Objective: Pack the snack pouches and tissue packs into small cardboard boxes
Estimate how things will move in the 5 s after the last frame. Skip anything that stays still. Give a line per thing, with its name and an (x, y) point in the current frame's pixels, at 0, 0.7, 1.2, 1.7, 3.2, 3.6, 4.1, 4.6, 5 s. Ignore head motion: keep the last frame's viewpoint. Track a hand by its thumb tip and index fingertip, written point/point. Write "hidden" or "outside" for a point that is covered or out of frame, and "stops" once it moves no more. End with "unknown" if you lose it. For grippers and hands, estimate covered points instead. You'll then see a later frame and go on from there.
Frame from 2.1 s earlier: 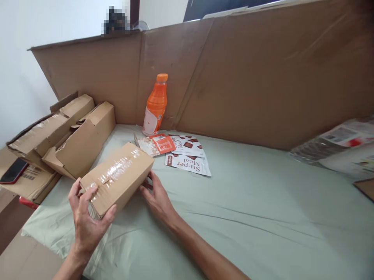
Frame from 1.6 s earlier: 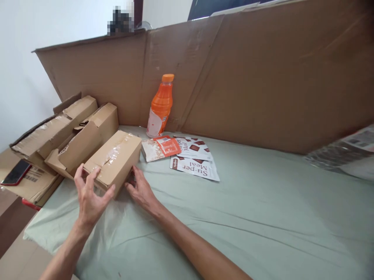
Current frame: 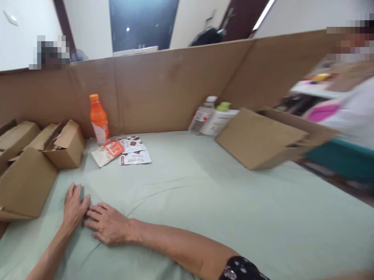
small cardboard box with torn flaps: (269, 138) (269, 132) (260, 131) (162, 203) (141, 212) (135, 207) (137, 202) stops
orange and beige snack pouch: (108, 152) (108, 152) (108, 152) (108, 152) (102, 151) (139, 161) (256, 201) outside outside
left hand: (87, 194)/(82, 185) (166, 258)/(168, 229) (164, 250)/(166, 232) (132, 237)/(110, 192) (95, 230)/(88, 203) (106, 238)/(91, 196) (96, 260)/(94, 248) outside/(231, 278) outside
right hand: (91, 238)/(85, 225) (252, 129)/(261, 114) (261, 135)/(257, 136) (201, 207)/(195, 217) (115, 151)/(112, 153) (152, 157)/(147, 160) (293, 201)/(276, 199) outside outside

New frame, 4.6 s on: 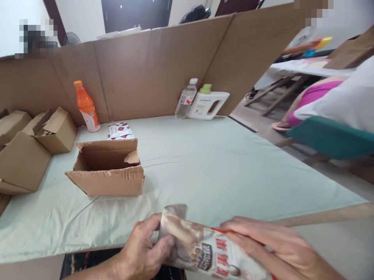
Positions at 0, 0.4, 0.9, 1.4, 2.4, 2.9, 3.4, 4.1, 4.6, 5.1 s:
small cardboard box with torn flaps: (109, 170) (109, 170) (109, 170) (109, 176) (109, 175) (110, 171) (112, 173) (109, 173) (99, 172) (99, 172)
orange and beige snack pouch: (207, 249) (164, 249) (148, 231) (133, 150) (115, 170) (108, 178) stops
white Super Meal pouch: (119, 128) (119, 128) (119, 128) (119, 128) (119, 128) (119, 128) (116, 130) (160, 138) (159, 179) (143, 190)
left hand: (174, 239)/(173, 217) (155, 243)/(156, 247) (140, 232)/(141, 228) (82, 184)/(86, 173) (86, 191)/(93, 187) (85, 188)/(94, 186) (80, 196)/(93, 185) (83, 196)/(91, 187) (132, 214)/(123, 183) (124, 208)/(136, 210)
right hand: (229, 232)/(221, 243) (181, 254)/(168, 237) unknown

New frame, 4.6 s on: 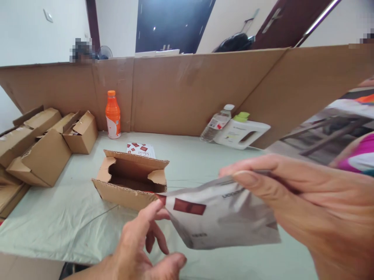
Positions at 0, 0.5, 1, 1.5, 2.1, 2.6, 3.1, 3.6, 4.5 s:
small cardboard box with torn flaps: (132, 183) (132, 183) (134, 184) (130, 187) (129, 185) (133, 181) (131, 191) (133, 188) (135, 188)
white Super Meal pouch: (219, 214) (189, 219) (182, 163) (138, 167) (120, 187) (122, 182) (128, 187) stops
white Super Meal pouch: (141, 150) (141, 150) (141, 150) (141, 150) (141, 150) (141, 150) (141, 150) (141, 147) (185, 144)
left hand: (171, 243)/(166, 204) (163, 233)/(168, 236) (126, 193)/(129, 180) (111, 194)/(120, 198) (110, 200)/(118, 206) (107, 193)/(114, 200) (102, 200)/(115, 202) (103, 197)/(116, 195) (112, 197)/(112, 195)
right hand: (231, 168)/(228, 175) (198, 215)/(180, 202) (181, 159)/(204, 178) (137, 160)/(145, 167) (125, 183)/(127, 191) (130, 176)/(124, 182) (150, 151)/(147, 150) (141, 153)/(139, 154) (182, 162)/(180, 158)

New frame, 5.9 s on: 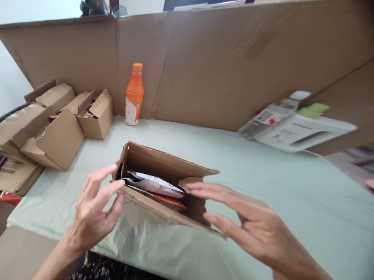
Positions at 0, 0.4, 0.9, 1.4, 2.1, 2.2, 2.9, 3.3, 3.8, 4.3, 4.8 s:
small cardboard box with torn flaps: (161, 189) (176, 184) (169, 185) (166, 184) (162, 200) (160, 209) (145, 203) (108, 183) (94, 173) (82, 161) (77, 159)
left hand: (115, 192)/(124, 184) (127, 186)/(130, 166) (126, 173)/(128, 151) (128, 174)/(134, 161) (122, 195)/(121, 178) (115, 204)/(115, 187) (111, 207)/(111, 189) (88, 201)/(84, 186) (81, 193)/(74, 181) (75, 183)/(65, 173) (69, 178)/(58, 168)
right hand: (200, 209)/(189, 193) (210, 213)/(193, 194) (194, 183)/(205, 163) (195, 203)/(183, 179) (174, 214)/(180, 184) (173, 221)/(176, 187) (170, 207)/(168, 179) (136, 183)/(140, 160) (124, 175)/(125, 160) (113, 163)/(114, 152) (110, 163)/(111, 153)

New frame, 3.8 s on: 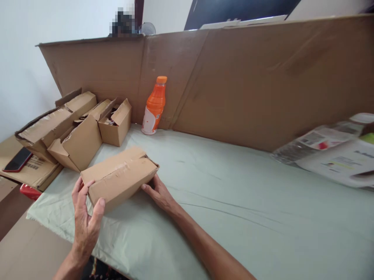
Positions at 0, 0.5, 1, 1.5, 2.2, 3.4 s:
small cardboard box with torn flaps: (119, 179) (105, 164) (99, 161) (99, 160) (100, 146) (95, 155)
left hand: (100, 196)/(94, 183) (95, 185)/(86, 174) (89, 179)/(79, 168) (89, 178)/(80, 168) (99, 174)/(86, 159) (130, 226)/(141, 219)
right hand: (141, 184)/(142, 168) (129, 169)/(130, 158) (126, 169)/(127, 158) (125, 174)/(127, 159) (115, 165)/(117, 154) (117, 233)/(110, 219)

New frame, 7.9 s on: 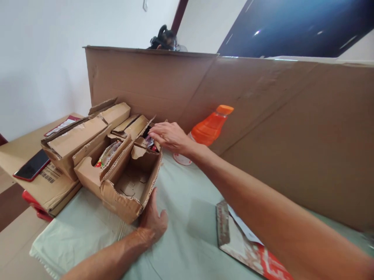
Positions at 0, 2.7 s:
left hand: (163, 214)/(156, 187) (161, 212)/(162, 193)
right hand: (150, 134)/(150, 140) (265, 156)/(254, 157)

